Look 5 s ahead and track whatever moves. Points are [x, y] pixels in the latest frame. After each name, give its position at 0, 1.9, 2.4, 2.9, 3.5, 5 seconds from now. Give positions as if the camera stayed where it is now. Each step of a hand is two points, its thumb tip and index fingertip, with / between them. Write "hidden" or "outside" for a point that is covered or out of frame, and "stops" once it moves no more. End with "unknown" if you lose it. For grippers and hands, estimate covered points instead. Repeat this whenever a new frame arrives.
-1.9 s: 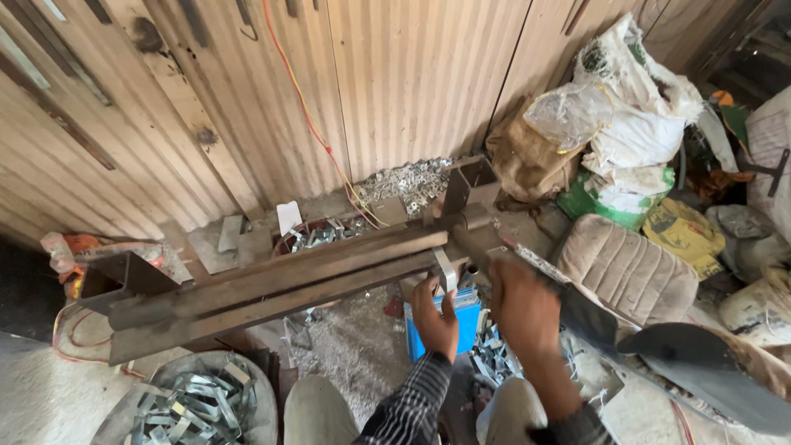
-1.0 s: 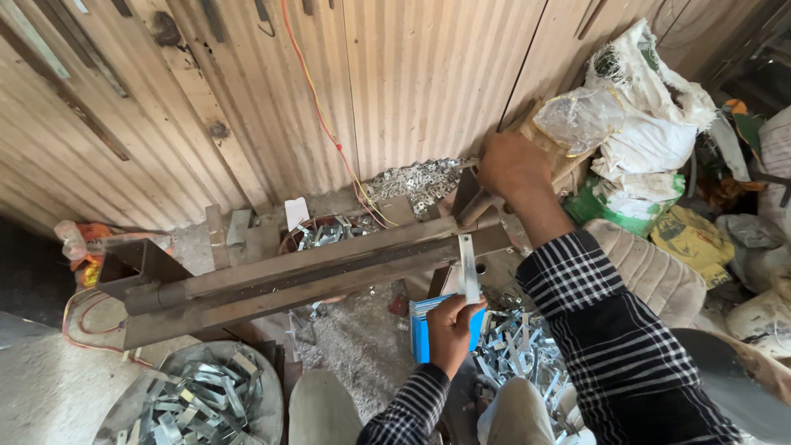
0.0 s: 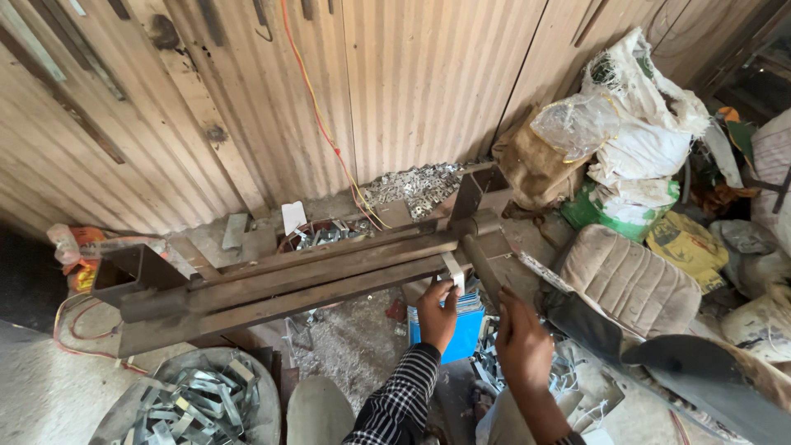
steel bending lever: [483, 269] hidden hidden hidden [485, 199] [491, 205]
small galvanized metal strip: hidden hidden hidden [232, 436] [459, 264] [498, 278]
left hand: [458, 288]/[455, 284] outside outside outside/[267, 438] [471, 290]/[474, 287] [503, 318]/[503, 312]

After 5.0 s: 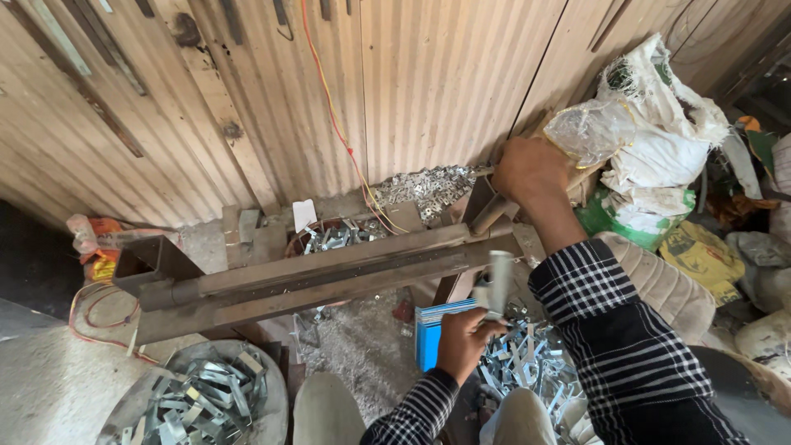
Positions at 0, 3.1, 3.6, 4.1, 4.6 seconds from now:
small galvanized metal strip: hidden hidden outside [261, 381] [461, 283]
left hand: [501, 324]/[502, 318] [219, 392]/[197, 369] outside [288, 416]/[289, 408] [467, 316]/[472, 311]

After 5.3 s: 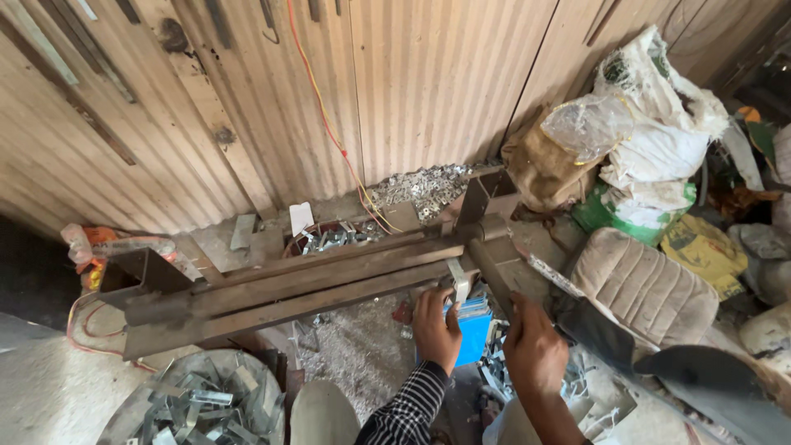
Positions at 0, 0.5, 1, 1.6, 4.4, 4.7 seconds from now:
steel bending lever: [489, 273] [495, 268] [484, 213] [478, 210] hidden [481, 206]
small galvanized metal strip: [459, 278] [457, 272] [492, 270] [447, 269] hidden hidden
left hand: [454, 305]/[452, 291] [468, 318]/[483, 305] [504, 313]/[503, 306] [457, 295]/[462, 294] outside outside
right hand: [519, 302]/[516, 292] [522, 278]/[519, 270] [497, 174]/[499, 164] [488, 174]/[495, 164] unknown

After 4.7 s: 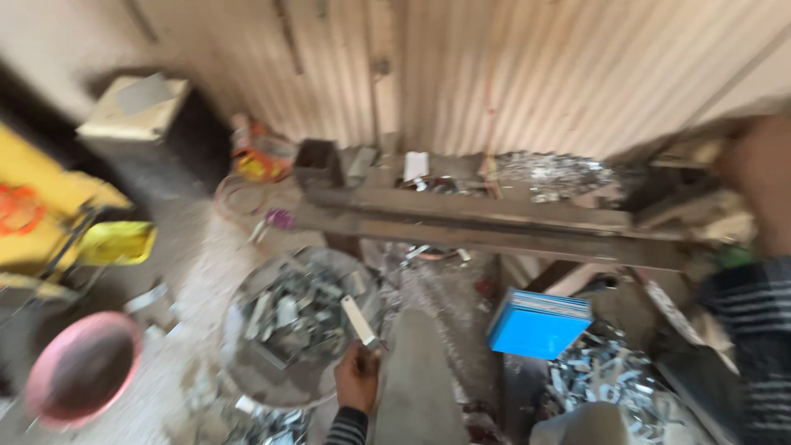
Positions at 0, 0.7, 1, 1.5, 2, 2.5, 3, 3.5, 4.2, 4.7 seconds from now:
steel bending lever: [677, 200] [698, 204] [697, 203] [688, 286] [694, 218] [702, 208] [704, 208] [701, 280] [682, 217] [682, 213]
small galvanized metal strip: [358, 321] [612, 268] [608, 259] [622, 276] [610, 242] [648, 291] [614, 267] [618, 270] [513, 319] hidden
left hand: [380, 350]/[375, 346] [604, 300]/[601, 299] [596, 289]/[602, 281] [604, 310]/[607, 296] [633, 298]/[633, 295] [643, 327]/[661, 324] [616, 294]/[624, 295] [620, 290]/[613, 286] [505, 339]/[497, 339] outside
right hand: [730, 148]/[736, 133] [740, 158]/[737, 142] [733, 157]/[735, 144] [713, 332]/[714, 309] [736, 191]/[735, 176] [738, 170]/[736, 155] [740, 171]/[735, 157] [728, 316]/[724, 295] [715, 156]/[736, 153] unknown

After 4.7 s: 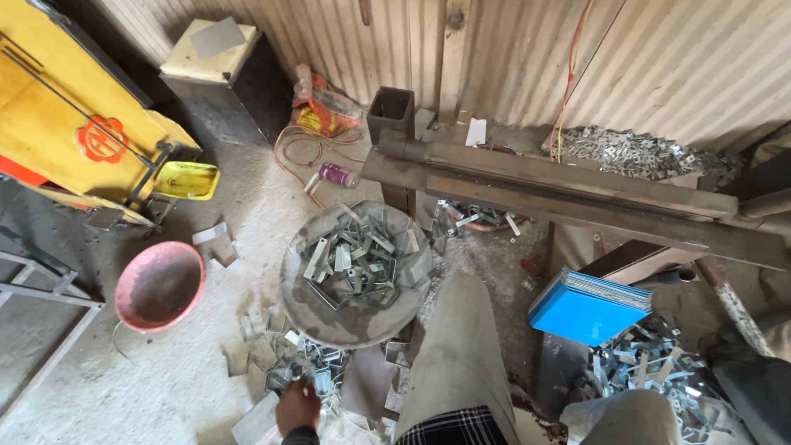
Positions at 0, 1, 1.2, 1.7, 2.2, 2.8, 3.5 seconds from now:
small galvanized metal strip: hidden [451, 277] [599, 287] [696, 254] [689, 255] [711, 237] [699, 263]
left hand: [312, 381]/[305, 375] [461, 310]/[467, 307] [592, 326]/[610, 324] [682, 283]/[696, 284] [689, 277]/[683, 279] [713, 293]/[719, 297] [695, 299]/[705, 298]

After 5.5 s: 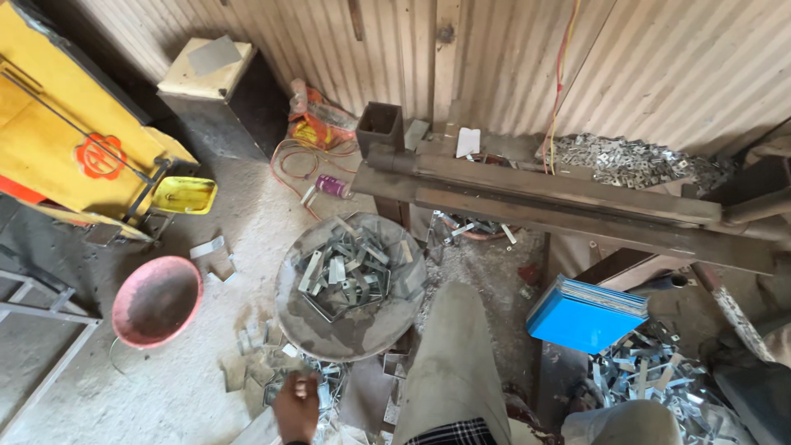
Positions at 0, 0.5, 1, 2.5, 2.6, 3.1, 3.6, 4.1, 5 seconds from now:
steel bending lever: hidden hidden [788, 202] [787, 248] [773, 272] outside outside outside outside
small galvanized metal strip: hidden hidden [416, 265] [663, 262] [672, 271] [688, 238] [725, 319] [676, 267] [683, 279]
left hand: [314, 373]/[308, 374] [351, 334]/[348, 320] [418, 278]/[414, 282] [652, 285]/[652, 276] [651, 291]/[652, 278] [698, 293]/[693, 287] [712, 365]/[699, 360] [676, 302]/[682, 302] [681, 284]/[679, 283]

